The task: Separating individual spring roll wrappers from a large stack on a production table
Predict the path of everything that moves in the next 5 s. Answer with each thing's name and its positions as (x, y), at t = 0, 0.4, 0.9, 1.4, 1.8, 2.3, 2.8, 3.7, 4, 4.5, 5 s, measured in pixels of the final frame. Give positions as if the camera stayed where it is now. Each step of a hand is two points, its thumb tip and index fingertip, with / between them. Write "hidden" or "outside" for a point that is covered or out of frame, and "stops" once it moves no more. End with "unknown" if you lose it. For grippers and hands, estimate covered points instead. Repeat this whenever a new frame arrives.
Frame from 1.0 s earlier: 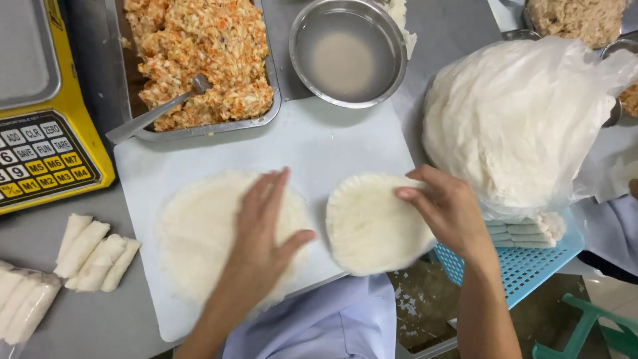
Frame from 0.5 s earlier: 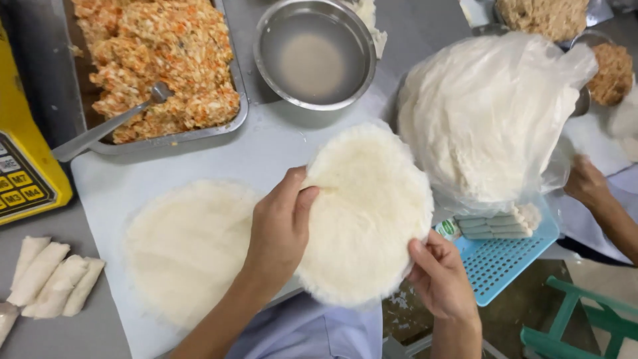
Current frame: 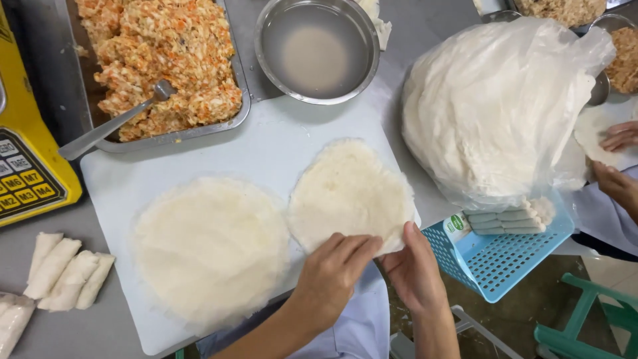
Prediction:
stack of round spring roll wrappers: (351, 197) (386, 220) (336, 204) (359, 195) (357, 192) (355, 193) (355, 188) (370, 216) (350, 199) (388, 215) (363, 201)
thin single spring roll wrapper: hidden hidden hidden hidden hidden hidden (371, 214) (350, 223) (342, 195) (356, 213) hidden
left hand: (359, 252)/(379, 241) (387, 248)/(393, 218) (294, 207)/(285, 197) (368, 251)/(369, 237) (378, 252)/(369, 238) (372, 235)/(377, 240) (340, 214)/(347, 222) (338, 203)/(340, 202) (358, 210)/(365, 189) (345, 188)/(342, 189) (91, 281)/(93, 282)
right hand: (405, 224)/(385, 208) (433, 224)/(421, 221) (406, 225)/(374, 205) (406, 236)/(387, 220) (386, 246)/(388, 240) (385, 245)/(385, 241) (397, 241)/(394, 238) (409, 226)/(409, 219) (385, 214)/(388, 211) (415, 217)/(416, 226) (408, 192)/(418, 186)

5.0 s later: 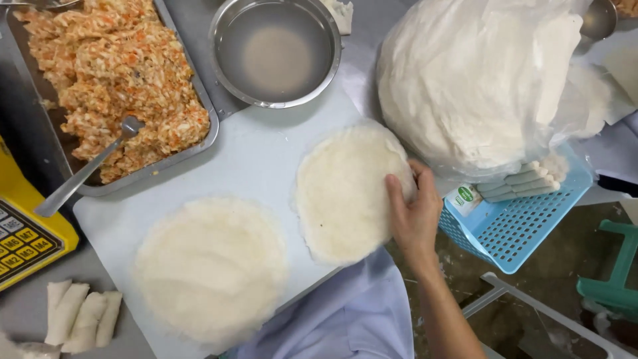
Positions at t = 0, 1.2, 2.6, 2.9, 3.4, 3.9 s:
stack of round spring roll wrappers: (353, 193) (357, 177) stops
left hand: (110, 313)/(113, 314) (361, 259)/(362, 254) (354, 257)/(360, 232) (353, 248)/(354, 236) (362, 241)/(357, 216) (339, 232)/(343, 241)
right hand: (396, 178)/(407, 169) (381, 235)/(378, 230) (368, 254)/(388, 242) (373, 253)/(388, 242) (369, 238)/(369, 247) (371, 227)/(373, 221)

